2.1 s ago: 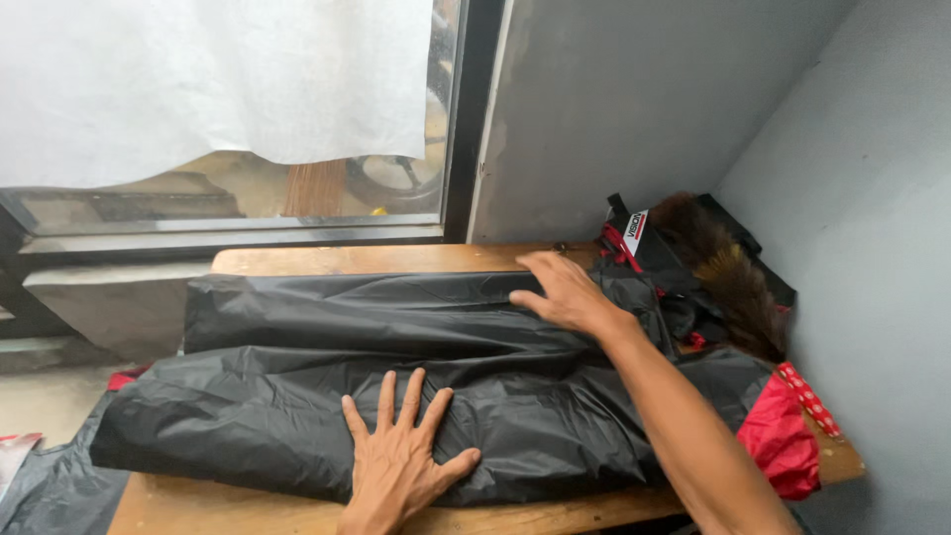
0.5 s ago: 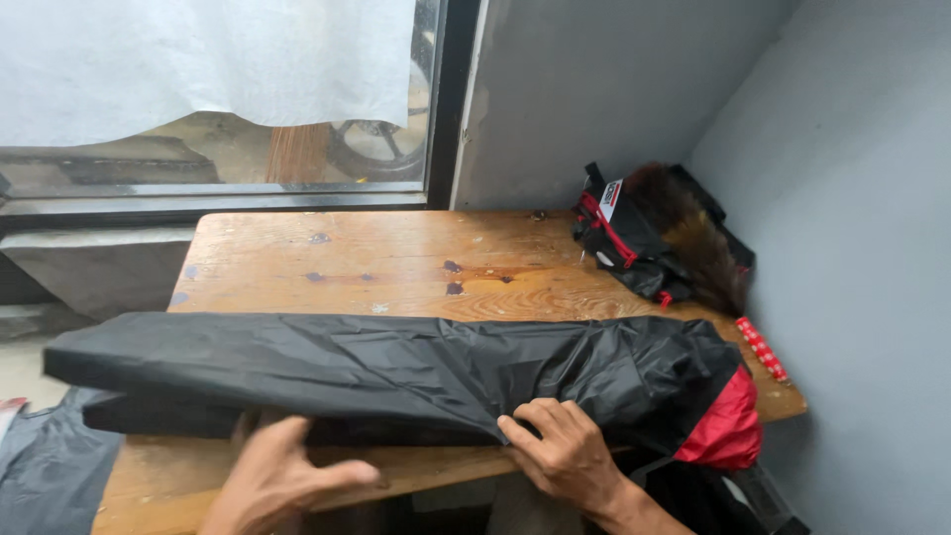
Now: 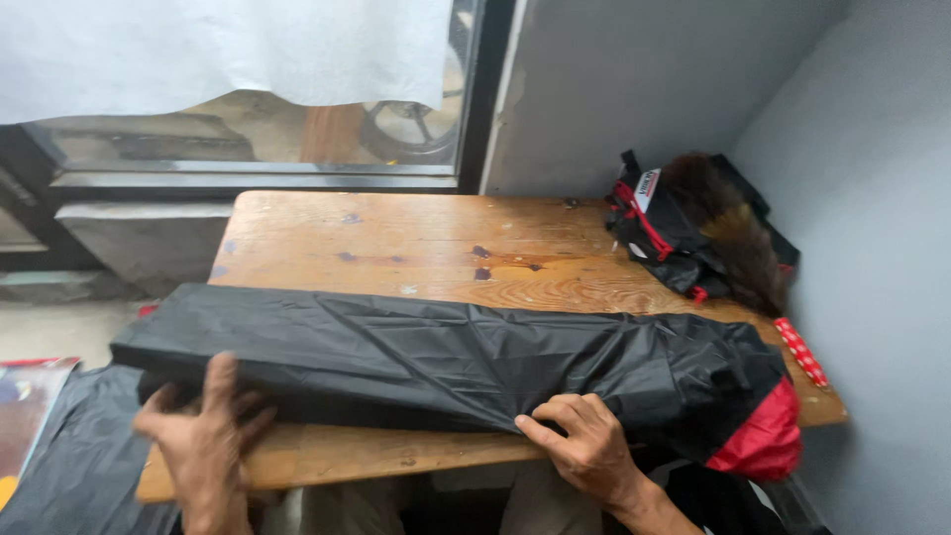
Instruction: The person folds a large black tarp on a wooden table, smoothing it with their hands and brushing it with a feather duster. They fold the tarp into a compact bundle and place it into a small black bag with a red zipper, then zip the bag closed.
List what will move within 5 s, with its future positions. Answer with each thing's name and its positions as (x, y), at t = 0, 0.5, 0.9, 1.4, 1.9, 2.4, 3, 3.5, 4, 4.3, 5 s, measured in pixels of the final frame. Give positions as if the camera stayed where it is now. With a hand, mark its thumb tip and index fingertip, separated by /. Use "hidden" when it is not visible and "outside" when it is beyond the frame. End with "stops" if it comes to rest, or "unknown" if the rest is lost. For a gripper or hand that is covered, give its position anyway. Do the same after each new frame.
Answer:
left hand: (224, 365)/(178, 394) (394, 353)/(370, 302) (452, 383)/(414, 319) (389, 355)/(335, 311) (402, 341)/(372, 301) (407, 347)/(380, 309) (379, 334)/(341, 294) (340, 327)/(289, 288) (432, 350)/(404, 309) (436, 350)/(406, 310) (606, 484)/(633, 397)
right hand: (546, 428)/(522, 425) (524, 449)/(532, 424) (521, 347)/(558, 310) (645, 392)/(691, 370) (463, 339)/(490, 291) (445, 357)/(494, 320) (620, 362)/(653, 332) (619, 366)/(656, 332) (500, 376)/(532, 334) (615, 365)/(636, 330) (705, 431)/(736, 425)

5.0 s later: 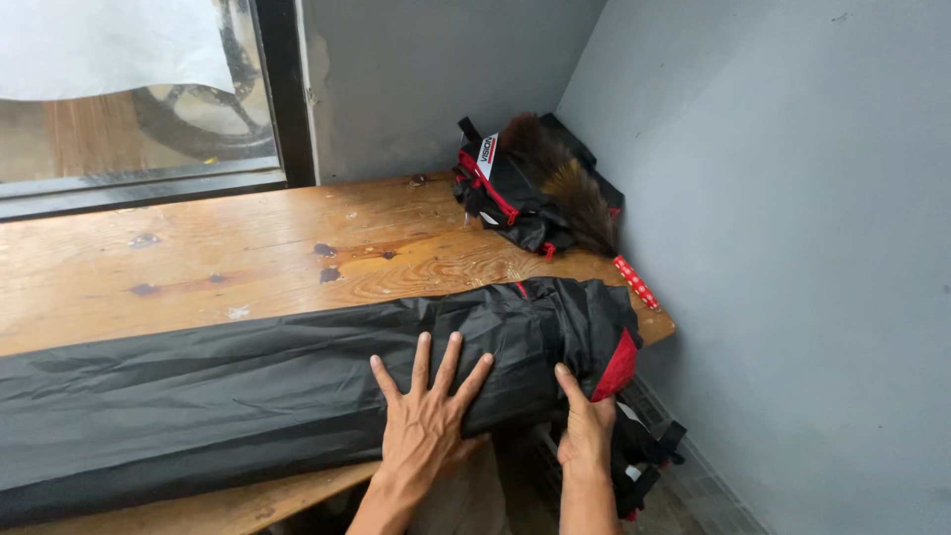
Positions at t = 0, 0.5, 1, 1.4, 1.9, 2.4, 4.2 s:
black tarp with red patch: (297, 398) (295, 398) (236, 407) (229, 407) (281, 401) (310, 388) (273, 392)
left hand: (489, 450)/(493, 364) (496, 443)/(496, 372) (490, 446)/(484, 377) (475, 436)/(470, 406) (460, 460)/(468, 373) (140, 465)/(176, 433) outside
right hand: (564, 375)/(590, 361) (567, 373)/(611, 347) (391, 407)/(383, 383) (332, 436)/(343, 432) (610, 345)/(650, 333) (559, 387)/(521, 363) (551, 438)/(513, 419)

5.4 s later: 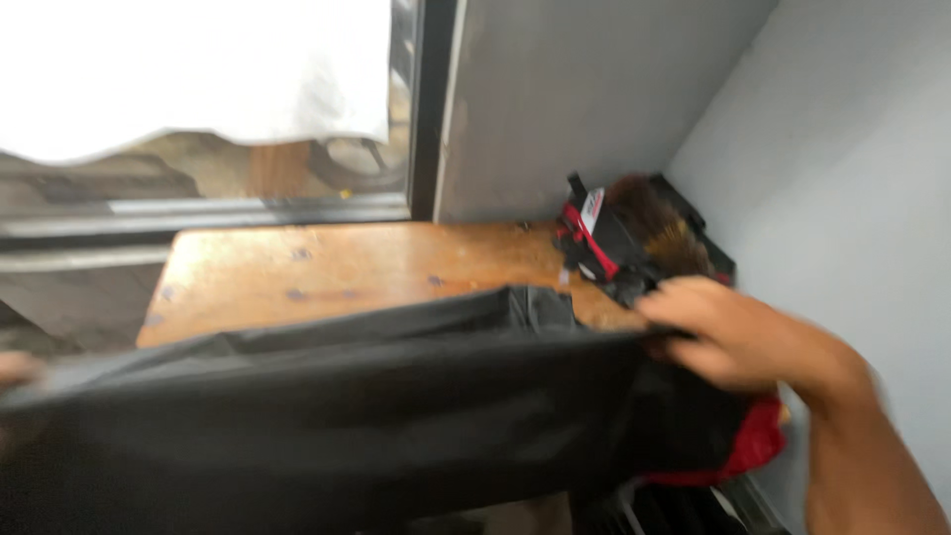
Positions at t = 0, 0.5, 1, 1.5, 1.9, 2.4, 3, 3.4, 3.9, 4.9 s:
black tarp with red patch: (386, 424) (356, 394) (367, 400) (376, 416) (378, 421) (408, 275) (375, 404) (377, 420) (383, 425) (385, 401)
left hand: (71, 399)/(90, 382) (184, 345)/(184, 334) (297, 353)/(291, 323) (288, 361)/(278, 319) (229, 378)/(246, 364) (105, 284)/(129, 239) (196, 523)/(236, 443) (169, 503)/(224, 490) (207, 451)/(219, 459) (218, 401)/(194, 405)
right hand: (675, 352)/(637, 341) (488, 301)/(498, 288) (450, 340)/(451, 303) (464, 332)/(464, 300) (497, 355)/(494, 317) (594, 278)/(588, 236) (605, 502)/(553, 414) (647, 474)/(593, 460) (620, 444)/(575, 409) (584, 368)/(594, 374)

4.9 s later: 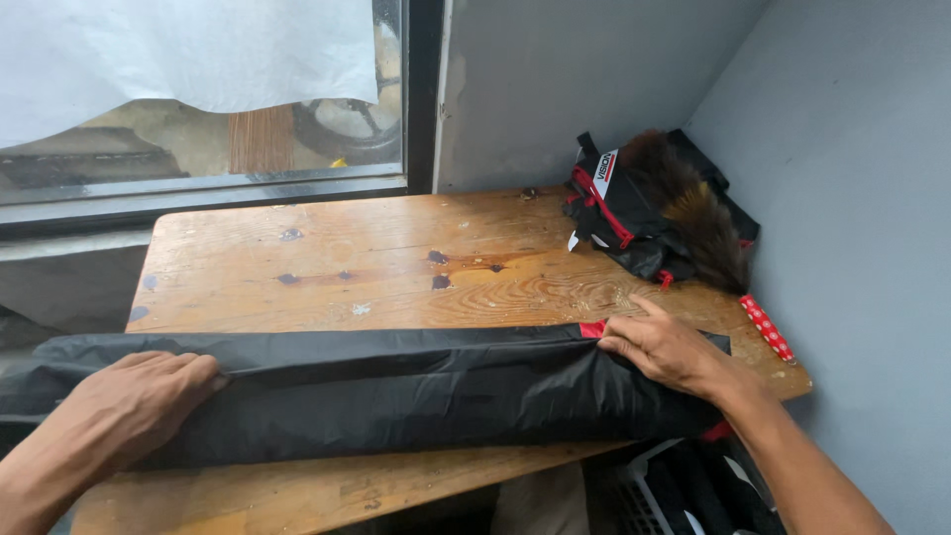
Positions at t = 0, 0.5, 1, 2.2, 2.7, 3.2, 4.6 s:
black tarp with red patch: (394, 394) (395, 380) (390, 380) (379, 376) (408, 377) stops
left hand: (217, 400)/(192, 405) (239, 365)/(210, 369) (229, 357)/(198, 356) (187, 495)/(169, 461) (120, 472)/(74, 497) (428, 374)/(412, 325) (447, 392)/(414, 332)
right hand: (605, 352)/(615, 356) (581, 344)/(599, 347) (577, 342)/(579, 337) (605, 421)/(619, 396) (503, 350)/(525, 311) (504, 351)/(527, 316) (586, 337)/(618, 310)

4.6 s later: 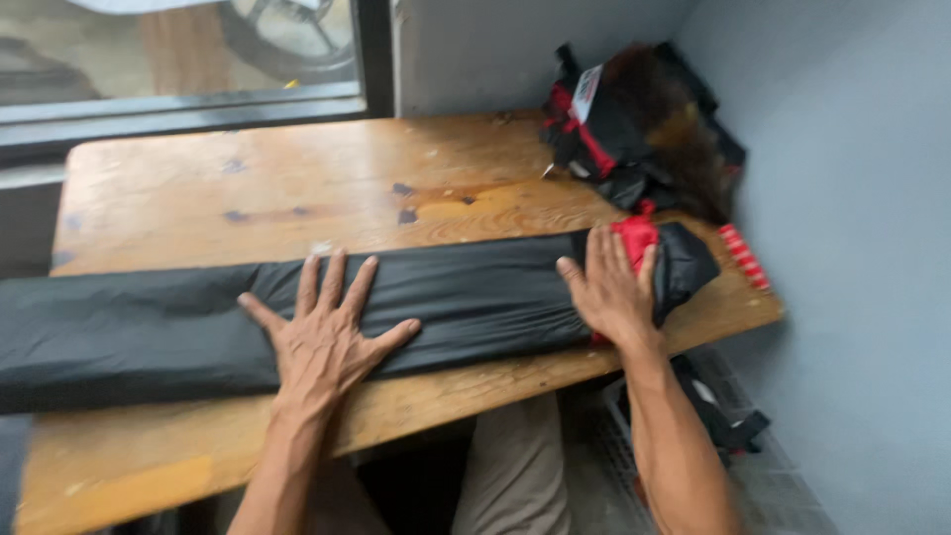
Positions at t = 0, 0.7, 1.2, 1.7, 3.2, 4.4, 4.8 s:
black tarp with red patch: (371, 315) (370, 320) (364, 319) (356, 321) (352, 318) (345, 319) (345, 324)
feather duster with red handle: (689, 152) (689, 152) (689, 152) (703, 158) (543, 306) (571, 304) (550, 299)
left hand: (415, 331)/(378, 269) (182, 332)/(102, 290) (432, 344)/(385, 267) (440, 362)/(395, 267) (450, 367)/(403, 277) (447, 369)/(402, 278) (444, 373)/(398, 278)
right hand: (562, 268)/(596, 238) (568, 275)/(600, 241) (567, 278)/(600, 239) (738, 238)/(746, 201) (594, 406)/(574, 346) (578, 405)/(584, 352) (579, 404)/(574, 352)

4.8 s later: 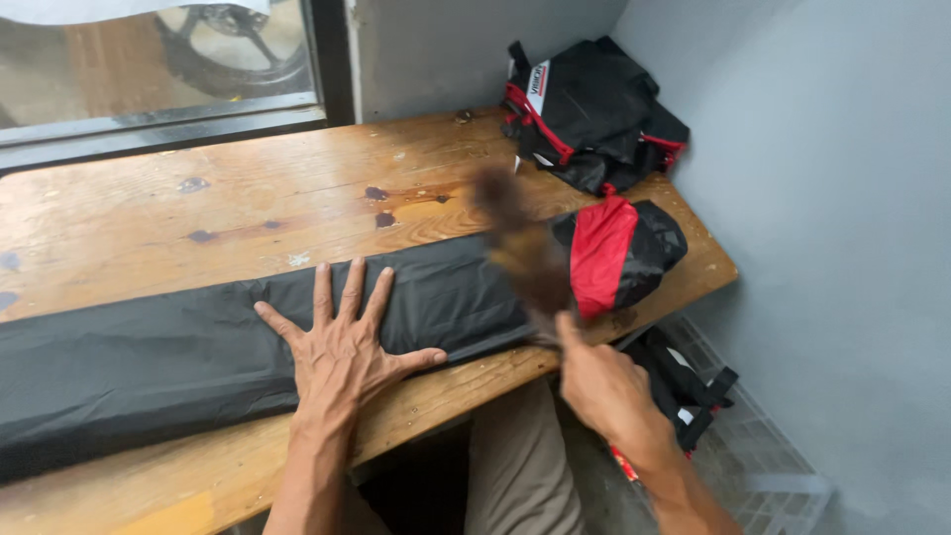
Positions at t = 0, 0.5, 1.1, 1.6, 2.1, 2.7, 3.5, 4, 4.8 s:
black tarp with red patch: (339, 330) (340, 330) (365, 320) (381, 314) (362, 325) (373, 320) (362, 319) (367, 311) (381, 407)
feather duster with red handle: (538, 282) (403, 312) (333, 334) (22, 463) (416, 337) (2, 517) (516, 281) (472, 325) (492, 282)
left hand: (447, 364)/(391, 276) (437, 347)/(373, 290) (347, 348)/(341, 342) (60, 467)/(34, 437) (412, 334)/(399, 322) (75, 534)/outside (444, 389)/(457, 330) (378, 406)/(396, 373) (322, 415)/(350, 376)
right hand: (581, 376)/(567, 329) (414, 423)/(419, 383) (454, 291)/(462, 252) (452, 294)/(466, 255) (462, 379)/(446, 336) (448, 371)/(455, 322) (567, 386)/(567, 358) (564, 299)/(541, 291) (611, 294)/(591, 287)

